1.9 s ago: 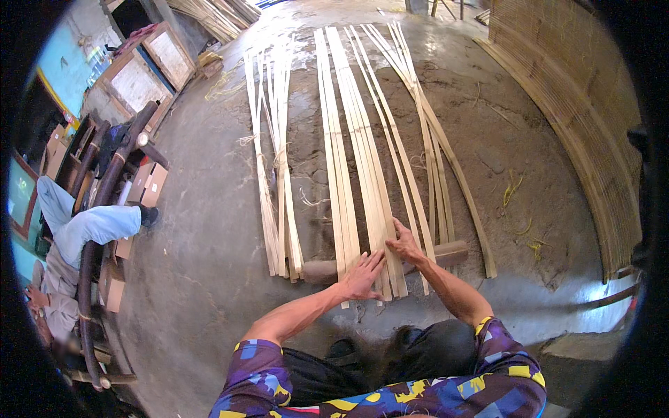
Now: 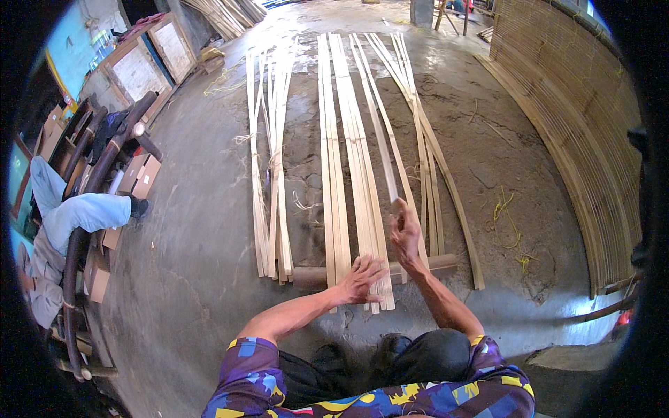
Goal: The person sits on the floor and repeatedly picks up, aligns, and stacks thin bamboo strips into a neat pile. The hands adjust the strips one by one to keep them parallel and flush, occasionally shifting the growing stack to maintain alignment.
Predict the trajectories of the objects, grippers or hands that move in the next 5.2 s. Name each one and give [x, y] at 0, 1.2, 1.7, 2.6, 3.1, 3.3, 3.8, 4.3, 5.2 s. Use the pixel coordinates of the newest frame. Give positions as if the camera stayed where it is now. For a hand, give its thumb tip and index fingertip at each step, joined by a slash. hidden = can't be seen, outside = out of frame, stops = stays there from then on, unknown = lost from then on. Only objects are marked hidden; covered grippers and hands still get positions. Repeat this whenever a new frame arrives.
thin bamboo strip: [379, 138] [368, 164] [368, 164] hidden hidden hidden hidden hidden hidden
thin bamboo strip: hidden [346, 167] [349, 173] [363, 158] [389, 166] stops
thin bamboo strip: [338, 162] [338, 162] [338, 162] [338, 162] [338, 162] [338, 162] [337, 171] [336, 172] [377, 153]
left hand: [380, 301]/[386, 269] [355, 276]/[348, 248] [354, 282]/[351, 253] [363, 290]/[360, 259] [353, 274]/[343, 246] [345, 271]/[337, 246] [338, 269]/[334, 248] [336, 261]/[328, 244] [354, 272]/[348, 243]
right hand: [393, 220]/[400, 203] [354, 255]/[363, 233] [354, 258]/[360, 236] [367, 213]/[379, 194] [403, 245]/[408, 231] [397, 243]/[401, 230] [348, 273]/[345, 257] [342, 271]/[341, 261] [379, 214]/[382, 203]

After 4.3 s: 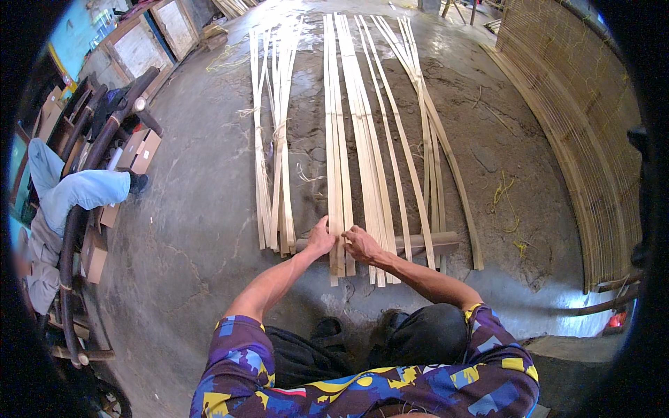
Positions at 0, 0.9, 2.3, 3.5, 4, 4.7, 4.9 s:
thin bamboo strip: [343, 144] [385, 126] [379, 137] [403, 138] stops
thin bamboo strip: [330, 146] [331, 139] [331, 139] [332, 142] [348, 142] [333, 149] [331, 151]
thin bamboo strip: [337, 145] [337, 145] [337, 145] [337, 145] [349, 152] [349, 145] [351, 150]
left hand: [338, 235]/[331, 217] [356, 246]/[351, 216] [384, 277]/[394, 248] [337, 226]/[330, 215] [348, 215]/[350, 217] [340, 227]/[338, 222] [330, 228]/[324, 212]
right hand: [344, 245]/[344, 235] [384, 187]/[387, 177] [394, 227]/[399, 215] [372, 235]/[370, 223] [359, 231]/[367, 218] [348, 249]/[347, 229] [345, 264]/[343, 242]

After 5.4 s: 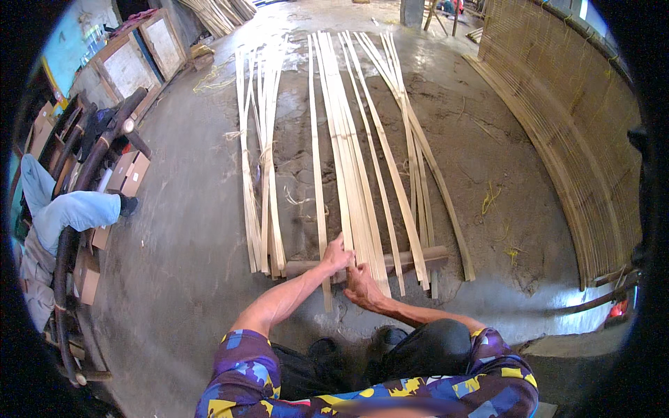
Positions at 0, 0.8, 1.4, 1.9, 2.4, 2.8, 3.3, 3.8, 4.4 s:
thin bamboo strip: [374, 157] [374, 157] [374, 157] [374, 157] [376, 161] [381, 145] [354, 151] [344, 157] [350, 155]
thin bamboo strip: [339, 160] [338, 162] [335, 160] [333, 161] [325, 167] stops
left hand: [354, 251]/[350, 236] [327, 249]/[312, 228] [338, 238]/[328, 217] [336, 240]/[334, 235] [331, 250]/[323, 248] [340, 288]/[341, 253] [347, 279]/[341, 248] [361, 279]/[352, 250] [373, 289]/[366, 256]
right hand: [348, 291]/[348, 265] [348, 288]/[349, 264] [342, 281]/[347, 256] [341, 283]/[342, 259] [385, 241]/[391, 228] [392, 209]/[395, 186] [369, 191]/[370, 176] [357, 231]/[358, 217] [368, 222]/[371, 208]

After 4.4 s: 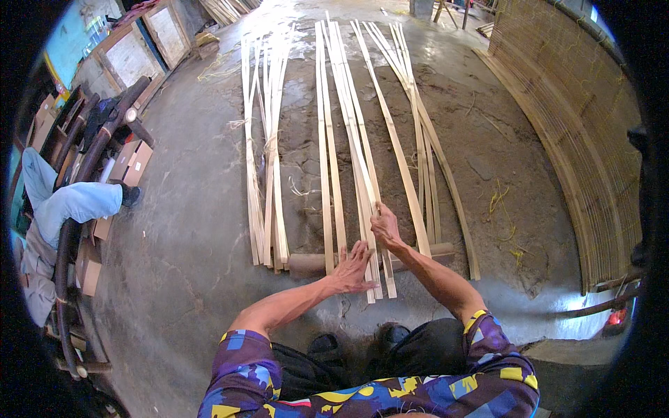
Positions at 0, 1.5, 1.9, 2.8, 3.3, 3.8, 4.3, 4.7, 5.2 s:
thin bamboo strip: [396, 146] [396, 146] [396, 146] [396, 146] [396, 146] [392, 145] [370, 132] [325, 151] [322, 153]
left hand: [377, 285]/[371, 251] [344, 263]/[344, 241] [340, 264]/[341, 241] [308, 218]/[309, 212] [319, 228]/[313, 215] [354, 259]/[349, 233] [348, 260]/[339, 232] [338, 260]/[335, 233] [316, 225]/[310, 216]
right hand: [374, 216]/[377, 201] [328, 213]/[334, 198] [323, 208]/[328, 190] [313, 232]/[321, 220] [375, 219]/[385, 207] [410, 231]/[415, 219] [376, 185]/[381, 175] [334, 210]/[337, 204] [320, 231]/[324, 225]

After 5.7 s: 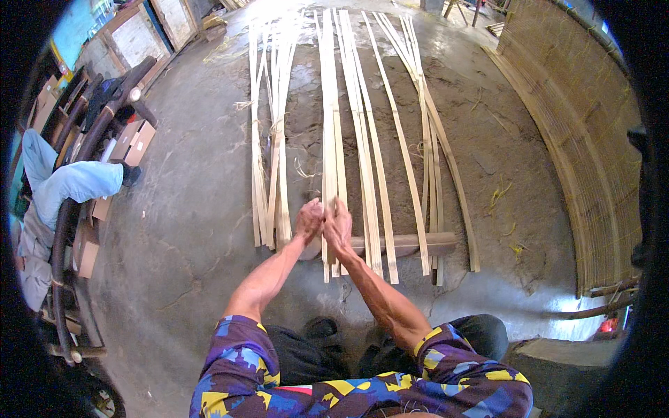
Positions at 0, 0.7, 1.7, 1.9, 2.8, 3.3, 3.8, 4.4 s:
left hand: [324, 206]/[320, 196] [350, 248]/[350, 223] [345, 222]/[346, 217] [344, 223]/[345, 217] [350, 230]/[344, 226] [353, 226]/[350, 221] [363, 263]/[360, 229] [363, 263]/[366, 233]
right hand: [328, 206]/[337, 193] [357, 219]/[356, 212] [359, 222]/[365, 214] [351, 227]/[357, 216] [358, 221]/[363, 212] [354, 215]/[363, 204] [387, 176]/[395, 165] [392, 209]/[395, 200]

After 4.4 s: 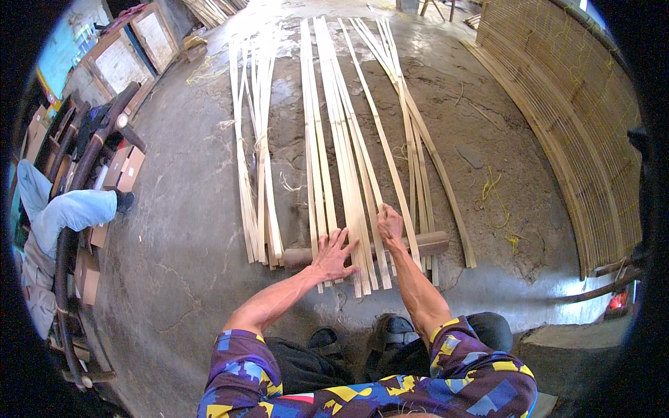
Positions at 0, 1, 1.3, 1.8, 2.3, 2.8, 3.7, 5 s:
thin bamboo strip: [384, 138] [384, 138] [384, 138] [384, 138] [384, 138] [384, 138] [378, 128] [335, 141]
left hand: [357, 270]/[357, 240] [372, 285]/[380, 255] [371, 282]/[376, 252] [338, 258]/[334, 229] unknown
right hand: [381, 214]/[383, 205] [380, 212]/[383, 205] [378, 220]/[381, 214] [362, 196]/[366, 191] [339, 210]/[344, 210] [334, 227]/[340, 226] [379, 173]/[388, 159] [338, 212]/[348, 200]

